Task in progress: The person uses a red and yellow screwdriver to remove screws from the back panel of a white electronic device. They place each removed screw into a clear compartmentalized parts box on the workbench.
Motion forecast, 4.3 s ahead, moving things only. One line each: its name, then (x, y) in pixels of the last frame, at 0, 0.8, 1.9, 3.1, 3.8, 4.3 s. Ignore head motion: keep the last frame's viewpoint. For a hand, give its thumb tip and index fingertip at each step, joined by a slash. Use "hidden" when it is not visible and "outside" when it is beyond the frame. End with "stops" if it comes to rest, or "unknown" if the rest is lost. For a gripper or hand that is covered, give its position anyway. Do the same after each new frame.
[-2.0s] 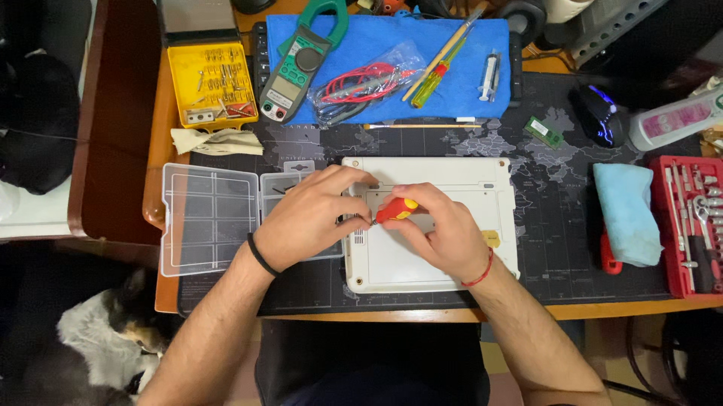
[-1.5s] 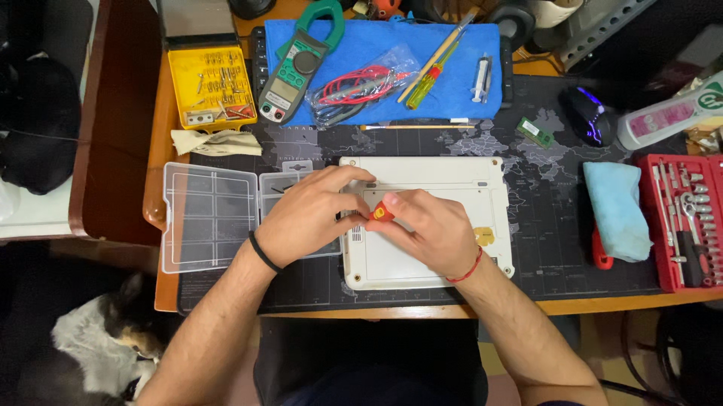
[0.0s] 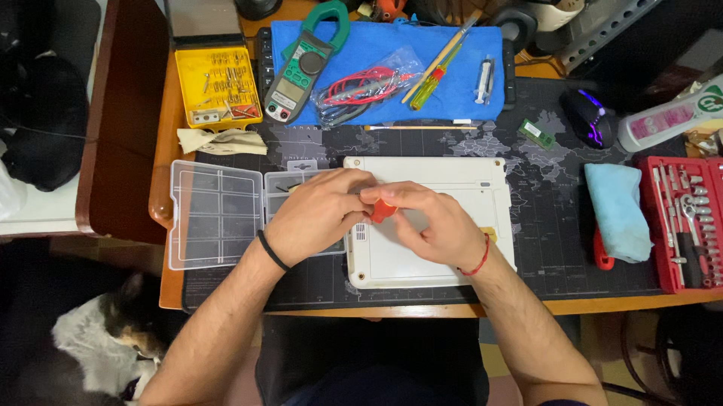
left hand: (365, 213)/(370, 215) (361, 206)/(366, 204) (365, 209)/(365, 197) stops
right hand: (384, 212)/(375, 194) (379, 226)/(386, 207) (372, 220)/(370, 207) (377, 216)/(382, 198) (373, 222)/(370, 212) (382, 212)/(386, 195)

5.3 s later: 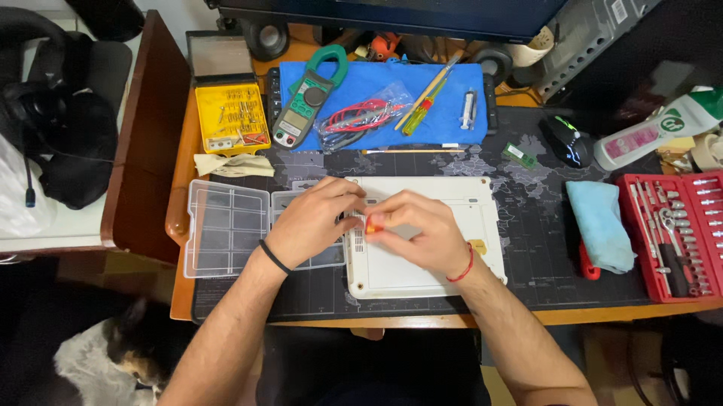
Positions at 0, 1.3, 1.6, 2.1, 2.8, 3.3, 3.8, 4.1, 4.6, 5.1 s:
right hand: (367, 232)/(371, 223) (368, 234)/(371, 224) (367, 230)/(367, 219) (370, 232)/(385, 217) (370, 228)/(374, 216) (374, 226)/(375, 217) (371, 231)/(381, 219) (367, 230)/(373, 219) (368, 233)/(376, 221) (371, 227)/(379, 217)

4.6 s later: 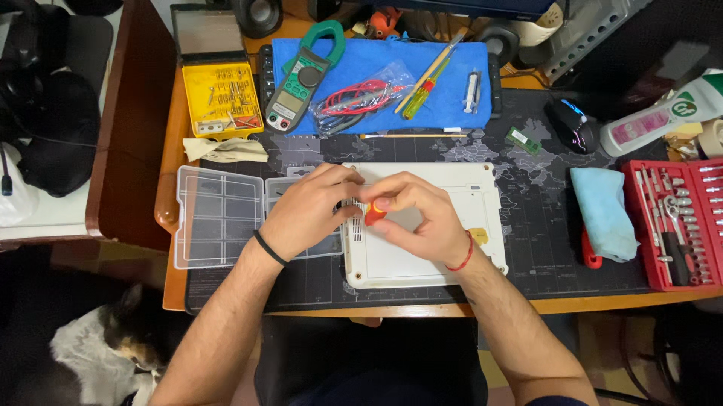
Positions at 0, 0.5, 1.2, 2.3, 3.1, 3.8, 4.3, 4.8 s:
red and yellow screwdriver: (374, 212) (376, 208) (375, 209) (412, 188) (427, 182) (425, 183) (410, 189) (360, 203)
left hand: (360, 208)/(360, 201) (362, 209)/(361, 201) (359, 209)/(360, 200) (363, 218)/(370, 203) (378, 246)/(371, 226) (366, 238)/(367, 227) (303, 246)/(320, 224) (273, 238)/(283, 247)
right hand: (367, 222)/(375, 210) (370, 216)/(378, 206) (370, 218)/(376, 208) (399, 199)/(410, 165) (415, 192)/(426, 161) (416, 191)/(425, 158) (406, 197)/(412, 166) (353, 215)/(357, 186)

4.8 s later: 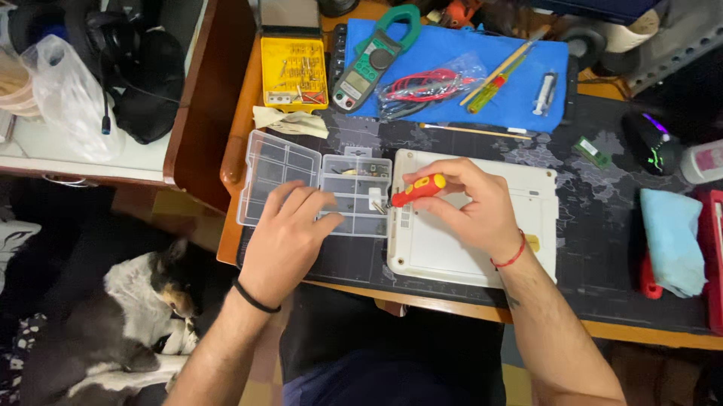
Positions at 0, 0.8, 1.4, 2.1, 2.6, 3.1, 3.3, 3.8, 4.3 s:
red and yellow screwdriver: (419, 189) (475, 180) (547, 175) (610, 162) (629, 165) (626, 170) stops
left hand: (326, 211)/(335, 221) (331, 215)/(331, 221) (430, 201)/(435, 204) (519, 202)/(526, 204) (522, 199)/(528, 202) (530, 196)/(533, 202) (527, 198)/(531, 203) (536, 192)/(532, 202) (533, 195)/(531, 207)
right hand: (410, 200)/(419, 172) (472, 189)/(490, 165) (541, 181)/(563, 156) (603, 163)/(621, 142) (621, 167)/(641, 149) (613, 171)/(637, 153) (614, 173)/(638, 154) stops

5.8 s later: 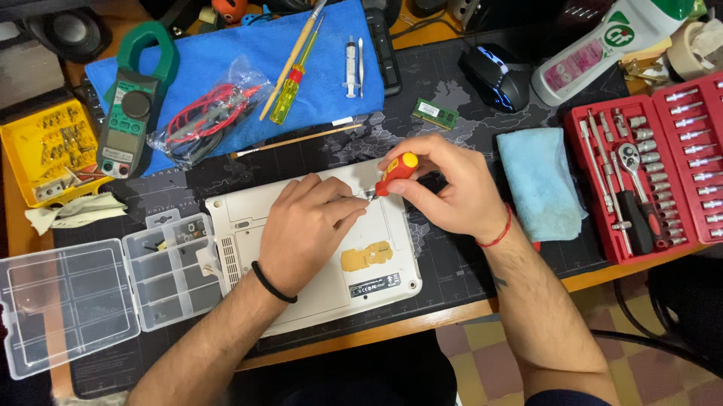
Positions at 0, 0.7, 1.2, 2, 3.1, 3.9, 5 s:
red and yellow screwdriver: (394, 174) (391, 175) (390, 175) (390, 176) (373, 186) stops
left hand: (358, 205)/(359, 210) (356, 207)/(359, 211) (356, 204)/(358, 210) (355, 203)/(357, 213) (356, 204)/(355, 216) (327, 210)/(326, 206) (333, 212)/(341, 188)
right hand: (385, 182)/(388, 156) (383, 185)/(386, 157) (383, 184)/(384, 157) (384, 183)/(380, 159) (369, 191)/(363, 172) (374, 198)/(368, 188) (373, 190)/(374, 183)

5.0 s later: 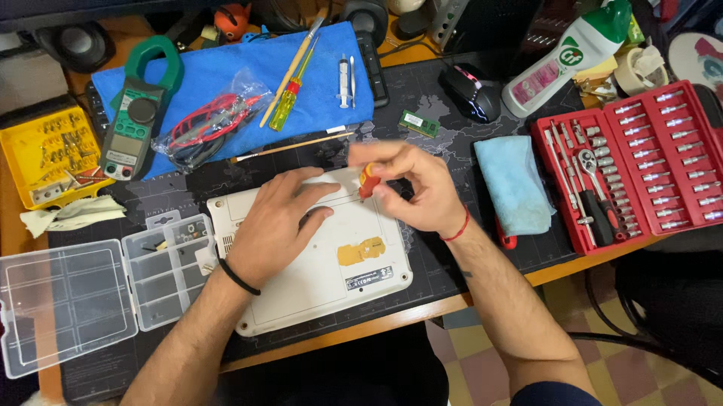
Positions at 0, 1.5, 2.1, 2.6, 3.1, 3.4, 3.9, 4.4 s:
right hand: (369, 184)/(370, 178) (370, 184)/(368, 181) (371, 189)/(375, 177) (368, 185)/(367, 182) (360, 194)/(367, 182) (363, 191)/(368, 180) (373, 186)/(374, 179) (360, 198)/(370, 179)

